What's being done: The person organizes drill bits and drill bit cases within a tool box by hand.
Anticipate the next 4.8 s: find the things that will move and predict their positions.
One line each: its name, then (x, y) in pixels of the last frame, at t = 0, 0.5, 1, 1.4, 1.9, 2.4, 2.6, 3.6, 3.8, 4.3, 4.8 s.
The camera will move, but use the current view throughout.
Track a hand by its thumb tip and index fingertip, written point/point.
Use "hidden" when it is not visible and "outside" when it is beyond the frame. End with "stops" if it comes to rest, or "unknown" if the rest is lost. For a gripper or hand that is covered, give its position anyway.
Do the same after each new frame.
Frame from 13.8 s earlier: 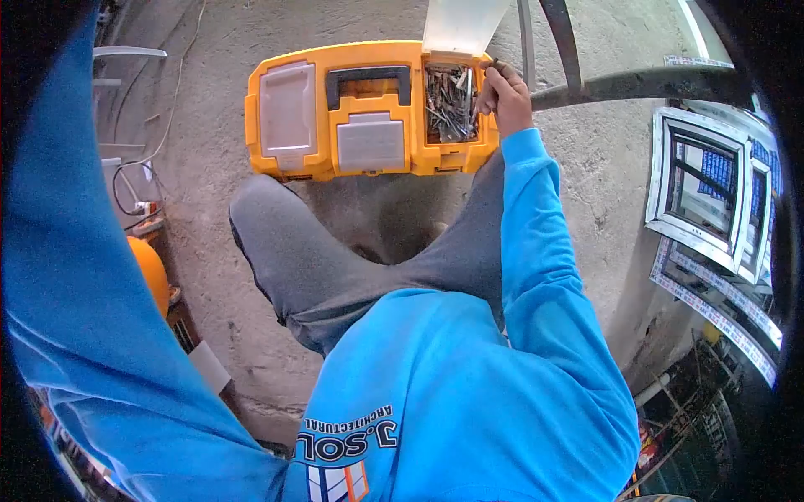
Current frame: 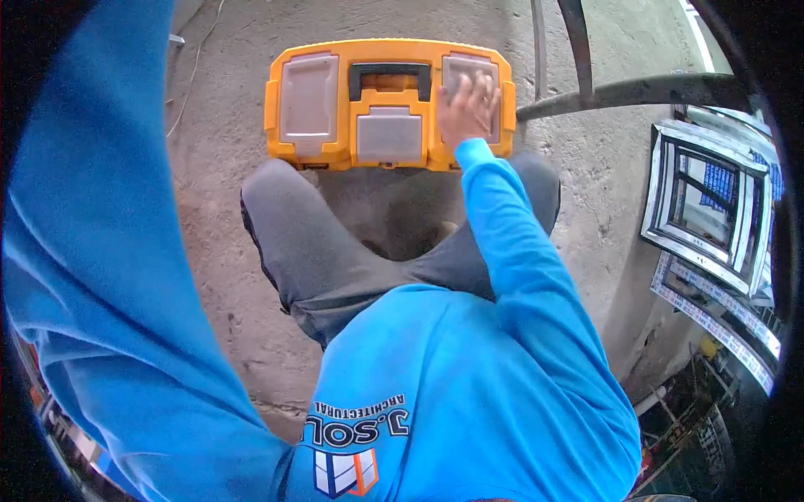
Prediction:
yellow and black toolbox: hidden hidden hidden (381, 111) (370, 108) (370, 109) (357, 114) (340, 115) (341, 112) (375, 107) (384, 106)

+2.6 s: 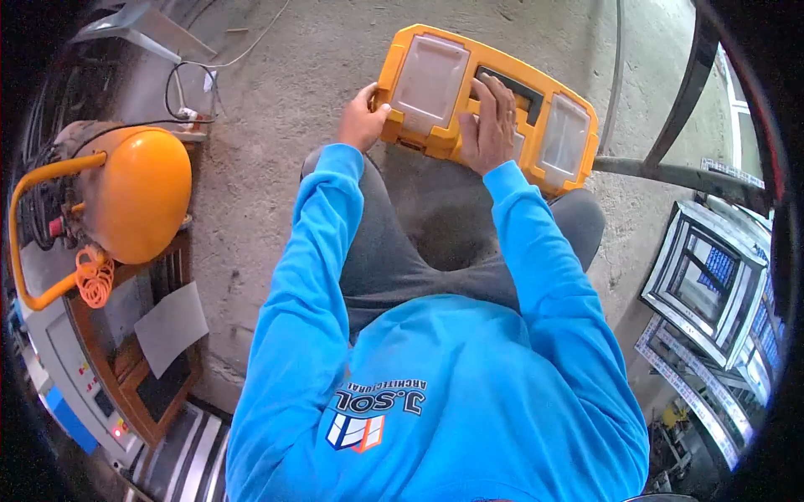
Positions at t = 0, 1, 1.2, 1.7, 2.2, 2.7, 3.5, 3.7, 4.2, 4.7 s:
yellow and black toolbox: (487, 113) (478, 108) (481, 105) (496, 114) (497, 115) (501, 118) (527, 109) (532, 106) (530, 105) (526, 99)
left hand: (385, 104)/(376, 85) (384, 101)/(377, 89) (378, 90)/(378, 90) (391, 92)/(375, 84) (402, 91)/(377, 87) (406, 85)/(382, 80) (535, 59)/(528, 16) (539, 37)/(525, 0) (543, 36)/outside (538, 30)/outside
right hand: (460, 116)/(474, 88) (442, 28)/(447, 19) (438, 29)/(441, 20) (430, 159)/(428, 122) (540, 180)/(527, 175) (544, 188)/(535, 181) (631, 126)/(620, 117) (622, 132)/(615, 123) (552, 113)/(553, 108) (546, 136)/(549, 130)

